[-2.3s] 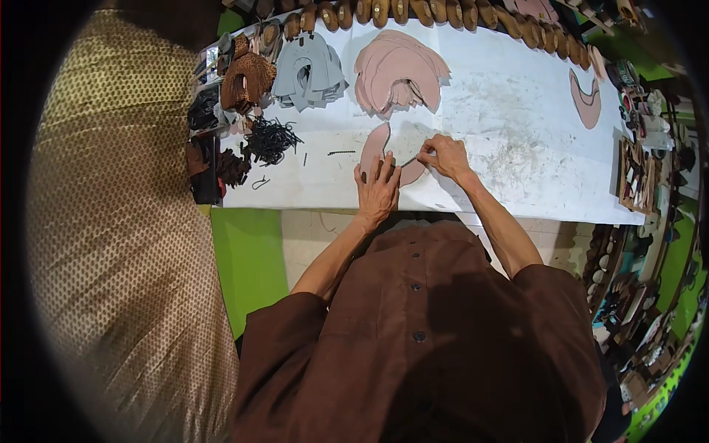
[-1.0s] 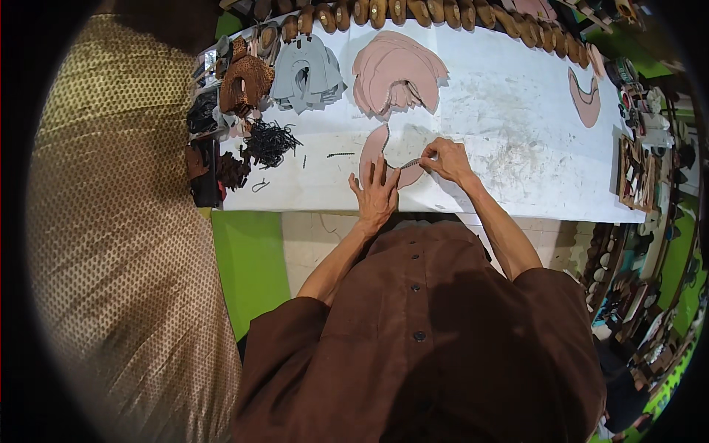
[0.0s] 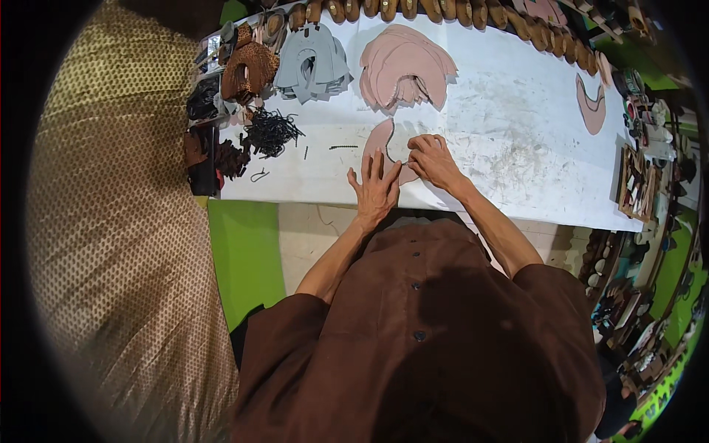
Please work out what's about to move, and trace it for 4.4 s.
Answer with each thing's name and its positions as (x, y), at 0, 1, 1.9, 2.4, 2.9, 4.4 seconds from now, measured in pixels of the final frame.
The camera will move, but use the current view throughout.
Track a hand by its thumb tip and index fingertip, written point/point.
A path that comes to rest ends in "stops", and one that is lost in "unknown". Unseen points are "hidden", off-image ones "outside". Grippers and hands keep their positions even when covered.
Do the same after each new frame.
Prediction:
left hand: (395, 182)/(399, 164) (399, 186)/(404, 164) (399, 185)/(410, 167) (399, 184)/(407, 163) (400, 185)/(408, 162) (403, 181)/(415, 158)
right hand: (410, 164)/(414, 161) (412, 159)/(413, 158) (427, 165)/(428, 159) (422, 158)/(426, 156) stops

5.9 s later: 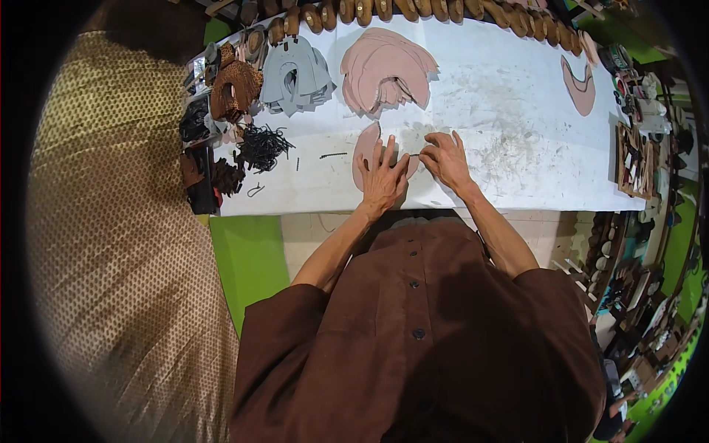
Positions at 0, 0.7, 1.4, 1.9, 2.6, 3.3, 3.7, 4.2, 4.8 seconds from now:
left hand: (402, 175)/(409, 155) (404, 178)/(414, 156) (366, 176)/(372, 153) (364, 162)/(370, 148) (365, 161)/(378, 148) stops
right hand: (423, 158)/(425, 154) (424, 154)/(426, 151) (414, 176)/(410, 157) (387, 168)/(393, 162) (379, 158)/(384, 158) (377, 163)/(381, 155) (378, 172)/(386, 157) (375, 173)/(386, 156) (389, 175)/(403, 160)

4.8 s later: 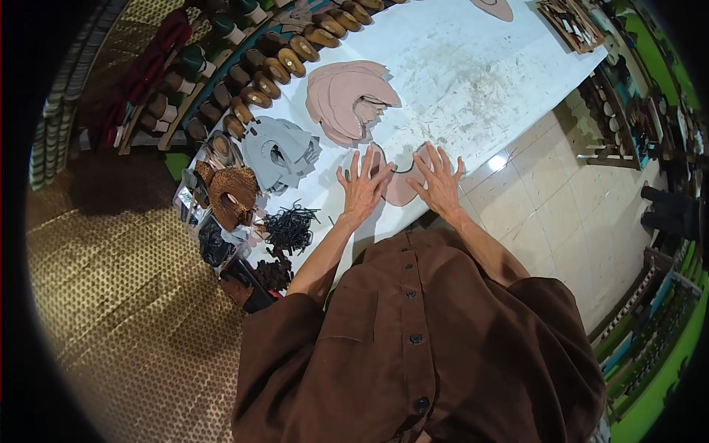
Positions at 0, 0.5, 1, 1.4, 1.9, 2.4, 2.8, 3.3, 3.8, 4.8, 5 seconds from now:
pink leather shoe upper with black trim: (399, 189) (404, 183) (403, 183) (402, 183) (415, 175) (509, 127) (544, 106) (541, 80) (525, 44) (502, 27) (502, 26)
left hand: (383, 183)/(391, 165) (386, 182)/(384, 159) (379, 173)/(368, 168) (374, 168)/(368, 169) (380, 163)/(374, 164) (472, 117)/(464, 116) (516, 99)/(505, 99) (513, 74)/(505, 75) (492, 42)/(485, 46) (465, 26)/(461, 32) (466, 26)/(461, 30)
right hand: (411, 180)/(413, 160) (419, 160)/(423, 145) (420, 162)/(431, 153) (424, 158)/(430, 158) (434, 150)/(439, 152) (524, 112)/(524, 112) (553, 94)/(552, 91) (545, 64)/(544, 63) (526, 30)/(525, 31) (501, 14)/(503, 15) (501, 14)/(504, 14)

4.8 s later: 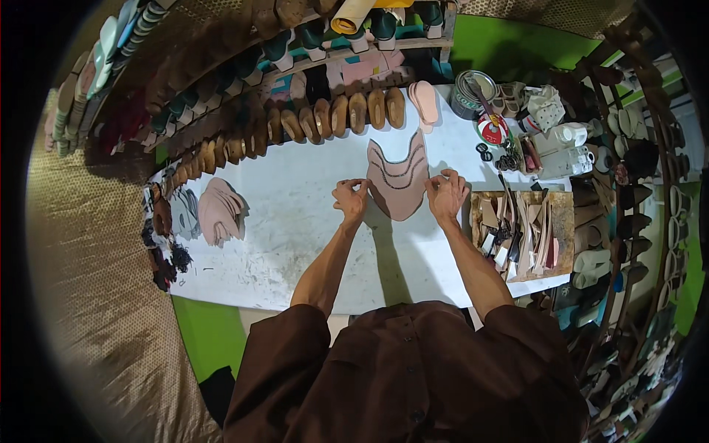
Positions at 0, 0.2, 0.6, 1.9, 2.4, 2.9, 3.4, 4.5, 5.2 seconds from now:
plain pink leather shoe upper: (219, 207) (219, 207) (219, 207) (219, 207) (219, 207) (219, 207) (219, 207) (220, 197) (197, 224)
left hand: (368, 181)/(366, 183) (368, 182)/(365, 182) (400, 190)/(399, 173) (405, 192)/(407, 173) (399, 198)/(391, 171) (331, 265)/(312, 246) (269, 316)/(250, 309) (218, 279)/(208, 268) (227, 274)/(216, 256)
right hand: (426, 182)/(432, 182) (426, 182)/(432, 183) (422, 179)/(415, 163) (419, 179)/(411, 164) (422, 191)/(421, 169) (375, 253)/(376, 234) (304, 280)/(301, 264) (223, 210)/(218, 208) (216, 247)/(217, 243)

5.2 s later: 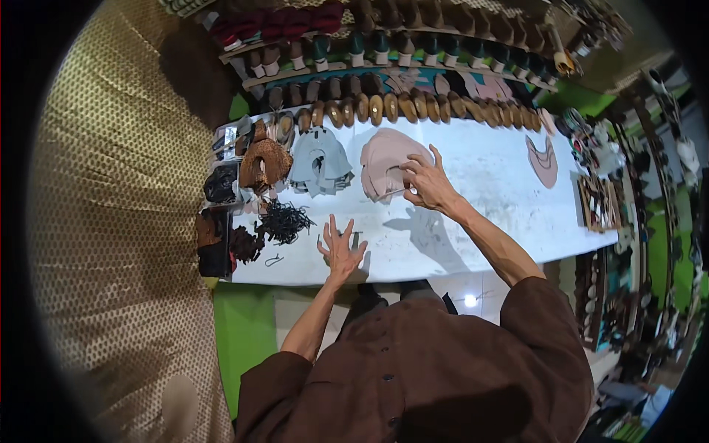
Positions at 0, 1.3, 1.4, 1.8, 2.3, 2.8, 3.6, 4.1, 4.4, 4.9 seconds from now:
plain pink leather shoe upper: (390, 158) (400, 252) stops
left hand: (368, 246)/(354, 222) (391, 265)/(392, 254) (391, 264)/(394, 252) (393, 261)/(399, 244) stops
right hand: (411, 191)/(412, 187) (423, 233)/(428, 227) (423, 233)/(427, 224) (414, 243)/(414, 237) (399, 246)/(402, 243) (397, 243)/(401, 240) (398, 248)/(400, 241) (409, 238)/(409, 236) (439, 227)/(439, 228) (445, 238)/(450, 238)

